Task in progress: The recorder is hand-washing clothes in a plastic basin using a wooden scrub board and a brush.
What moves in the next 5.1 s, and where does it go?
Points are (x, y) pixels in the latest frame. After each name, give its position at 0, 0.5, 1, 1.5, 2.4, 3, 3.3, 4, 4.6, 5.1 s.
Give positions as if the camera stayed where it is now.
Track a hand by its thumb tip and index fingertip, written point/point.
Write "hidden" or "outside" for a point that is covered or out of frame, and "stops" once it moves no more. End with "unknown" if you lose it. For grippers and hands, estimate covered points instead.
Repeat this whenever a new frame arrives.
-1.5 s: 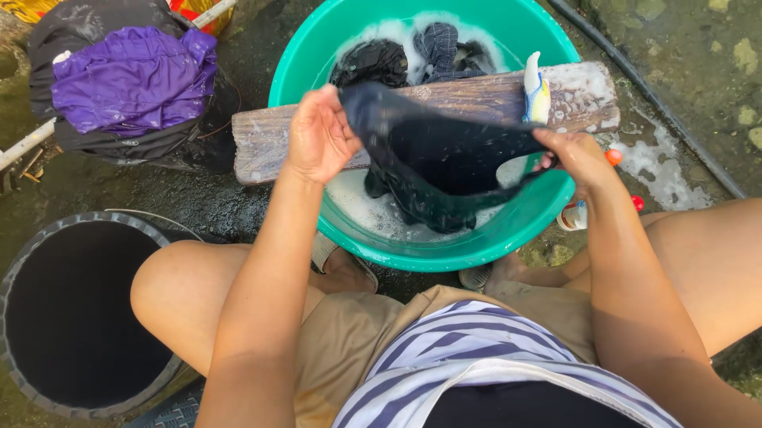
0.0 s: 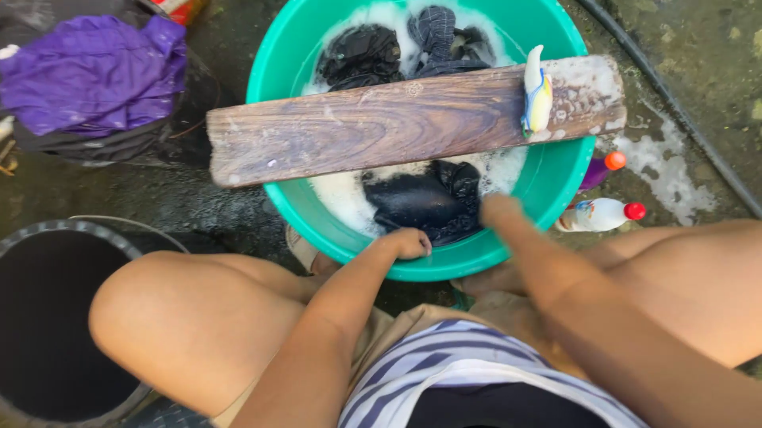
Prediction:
wet black garment: (425, 202) (434, 220) (437, 206) (425, 148) (427, 153) (460, 133) (434, 140) (419, 155) (407, 182) (422, 183)
white, blue and yellow scrub brush: (536, 94) (536, 94) (536, 94) (544, 81) (503, 70) (594, 80) (577, 106) stops
left hand: (427, 255)/(429, 250) (417, 270)/(411, 247) (370, 177)/(366, 195) (339, 148)/(337, 159) (349, 160)/(333, 169) (368, 149)/(354, 125) (482, 145)/(473, 110) (400, 138)/(410, 152) (365, 142)/(389, 154) (440, 186)/(447, 185)
right hand: (485, 214)/(488, 209) (483, 218)/(481, 217) (507, 164)/(518, 178) (510, 106)/(524, 74) (486, 85)/(477, 68) (555, 104)/(559, 72) (492, 94)/(505, 88) (387, 167)/(394, 179) (443, 134)/(457, 152) (429, 177)/(421, 178)

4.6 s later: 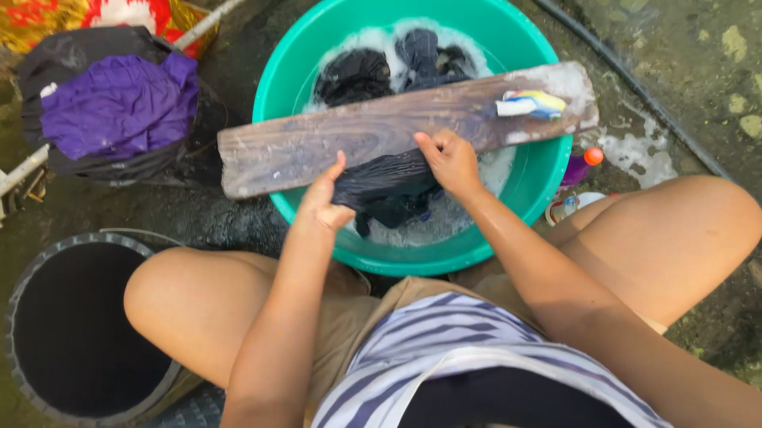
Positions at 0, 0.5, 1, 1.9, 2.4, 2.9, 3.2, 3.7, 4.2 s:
wet black garment: (387, 184) (402, 184) (389, 173) (367, 199) (352, 194) (371, 190) (384, 188) (402, 152) (412, 146)
white, blue and yellow scrub brush: (531, 106) (531, 106) (531, 106) (531, 106) (531, 106) (531, 106) (531, 106) (531, 106) (364, 118)
left hand: (345, 148)/(370, 159) (411, 184)/(418, 183) (306, 174)/(318, 160) (319, 167)/(331, 163) (262, 149)/(300, 142) (289, 168)/(297, 180) (277, 164)/(282, 165) (305, 141)/(301, 134) (318, 150)/(312, 157)
right hand: (419, 138)/(434, 155) (413, 180)/(405, 181) (504, 147)/(504, 150) (472, 226)/(466, 229) (456, 197)/(458, 212) (502, 158)/(496, 159) (516, 136)/(502, 135) (496, 82)/(503, 74) (353, 115)/(375, 95)

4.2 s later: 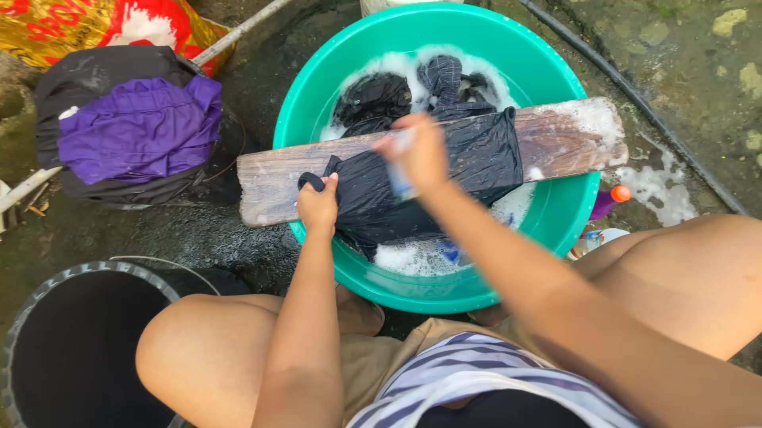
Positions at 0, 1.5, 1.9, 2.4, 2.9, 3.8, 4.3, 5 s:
wet black garment: (435, 176) (424, 149) (431, 159) (421, 166) (414, 154) (414, 154) (414, 154) (418, 181)
white, blue and yellow scrub brush: (401, 164) (534, 56) (469, 125) (506, 117) (541, 121) stops
purple bottle with orange cap: (604, 203) (604, 203) (604, 203) (604, 203) (604, 203) (572, 163) (476, 199) (480, 167)
left hand: (336, 176)/(329, 183) (310, 147)/(326, 147) (365, 165)/(359, 171) (335, 175)/(349, 187) (459, 156)/(434, 122) (579, 192)/(540, 140) (466, 196)/(467, 172) (346, 171)/(339, 176)
right hand: (377, 147)/(401, 127) (513, 69)/(557, 41) (476, 149)/(451, 122) (508, 138)/(493, 115) (609, 174)/(625, 148) (585, 128)/(605, 132) (459, 232)/(478, 162) (484, 180)/(462, 137)

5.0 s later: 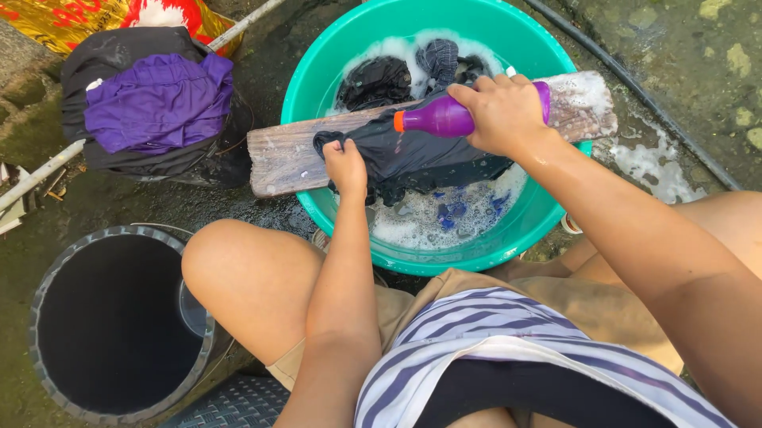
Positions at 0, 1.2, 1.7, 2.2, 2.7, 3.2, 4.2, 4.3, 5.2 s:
wet black garment: (417, 155) (422, 124) (422, 124) (422, 124) (422, 124) (422, 124) (416, 141) (432, 133) (422, 142)
white, blue and yellow scrub brush: (511, 74) (511, 74) (511, 74) (511, 74) (511, 74) (511, 74) (496, 76) (407, 117) (452, 86)
purple bottle with orange cap: (470, 114) (531, 169) (613, 175) (605, 184) (573, 190) (581, 182) (580, 175) stops
left hand: (348, 140)/(341, 145) (546, 69)/(528, 112) (648, 142)/(624, 127) (608, 189)/(611, 173) (543, 179)/(557, 146) (445, 151)/(442, 133) (337, 154)/(354, 165) (340, 151)/(357, 164) (345, 160)/(363, 158)
right hand: (476, 133)/(454, 92) (511, 189)/(506, 142) (584, 200)/(593, 159) (566, 188)/(589, 171) (554, 196)/(578, 180) (578, 184)/(600, 166) (457, 133)/(455, 112) (408, 153)/(403, 131) (470, 97)/(463, 99)

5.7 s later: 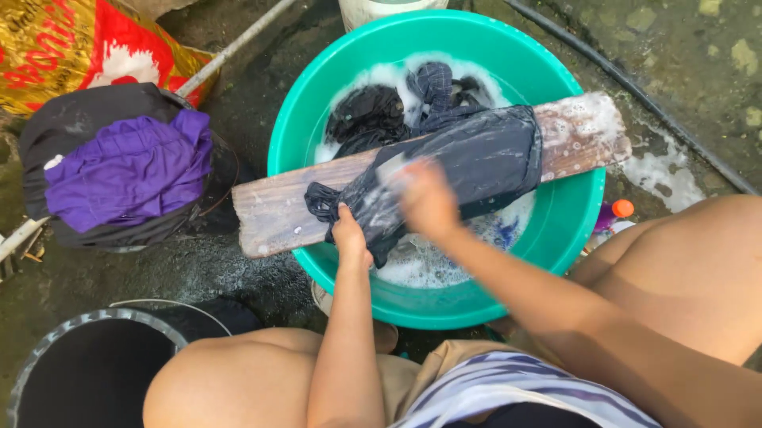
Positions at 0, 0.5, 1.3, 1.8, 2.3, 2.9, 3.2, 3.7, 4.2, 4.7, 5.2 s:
wet black garment: (441, 166) (425, 171) (421, 172) (443, 170) (438, 161) (421, 150) (458, 157) (445, 163) (443, 157) (428, 165) (455, 178)
white, blue and yellow scrub brush: (399, 176) (534, 148) (426, 102) (419, 134) (387, 183) (524, 126) (412, 152) (363, 190) (362, 212) (532, 151) (736, 92)
left hand: (338, 200)/(356, 204) (382, 229)/(365, 226) (337, 185)/(338, 201) (339, 182)/(339, 197) (334, 179)/(335, 189) (332, 123)/(342, 125) (341, 171)/(346, 177) (329, 184)/(323, 186) (330, 184)/(326, 187) (346, 175)/(351, 177) (256, 206)/(285, 197)
right hand: (422, 181)/(421, 163) (523, 152)/(572, 139) (443, 129)/(453, 98) (422, 141)/(423, 135) (415, 177)/(408, 168) (517, 147)/(551, 113) (427, 162)/(441, 135) (394, 191)/(381, 171) (385, 214)/(374, 192) (524, 170)/(549, 160) (694, 94)/(726, 79)

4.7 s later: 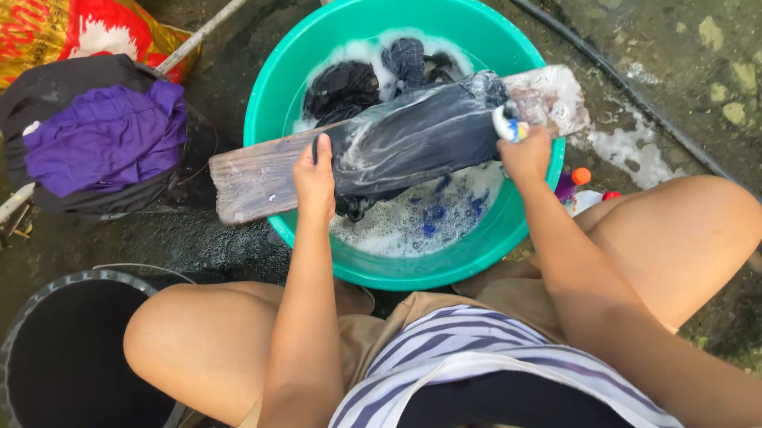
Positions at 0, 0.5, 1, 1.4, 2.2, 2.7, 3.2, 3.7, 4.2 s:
wet black garment: (411, 140) (425, 142) (414, 126) (424, 128) (406, 193) (402, 198) (424, 175) (428, 149) (427, 145)
white, blue and yellow scrub brush: (510, 125) (678, 49) (340, 168) (330, 168) (508, 178) (583, 123) (631, 109) (334, 165) (314, 154)
left hand: (327, 141)/(334, 145) (233, 151)/(261, 147) (331, 168)/(327, 173) (333, 167)/(329, 174) (385, 197)/(370, 201) (311, 191)/(314, 184) (314, 225)/(310, 161) (312, 153)/(313, 168) (313, 155)/(315, 165)
right hand: (503, 144)/(526, 135) (642, 54)/(671, 38) (373, 157)/(363, 143) (375, 157)/(368, 140) (485, 190)/(484, 172) (560, 131)/(579, 110) (607, 108)/(633, 83) (346, 171)/(346, 148) (333, 171)/(325, 152)

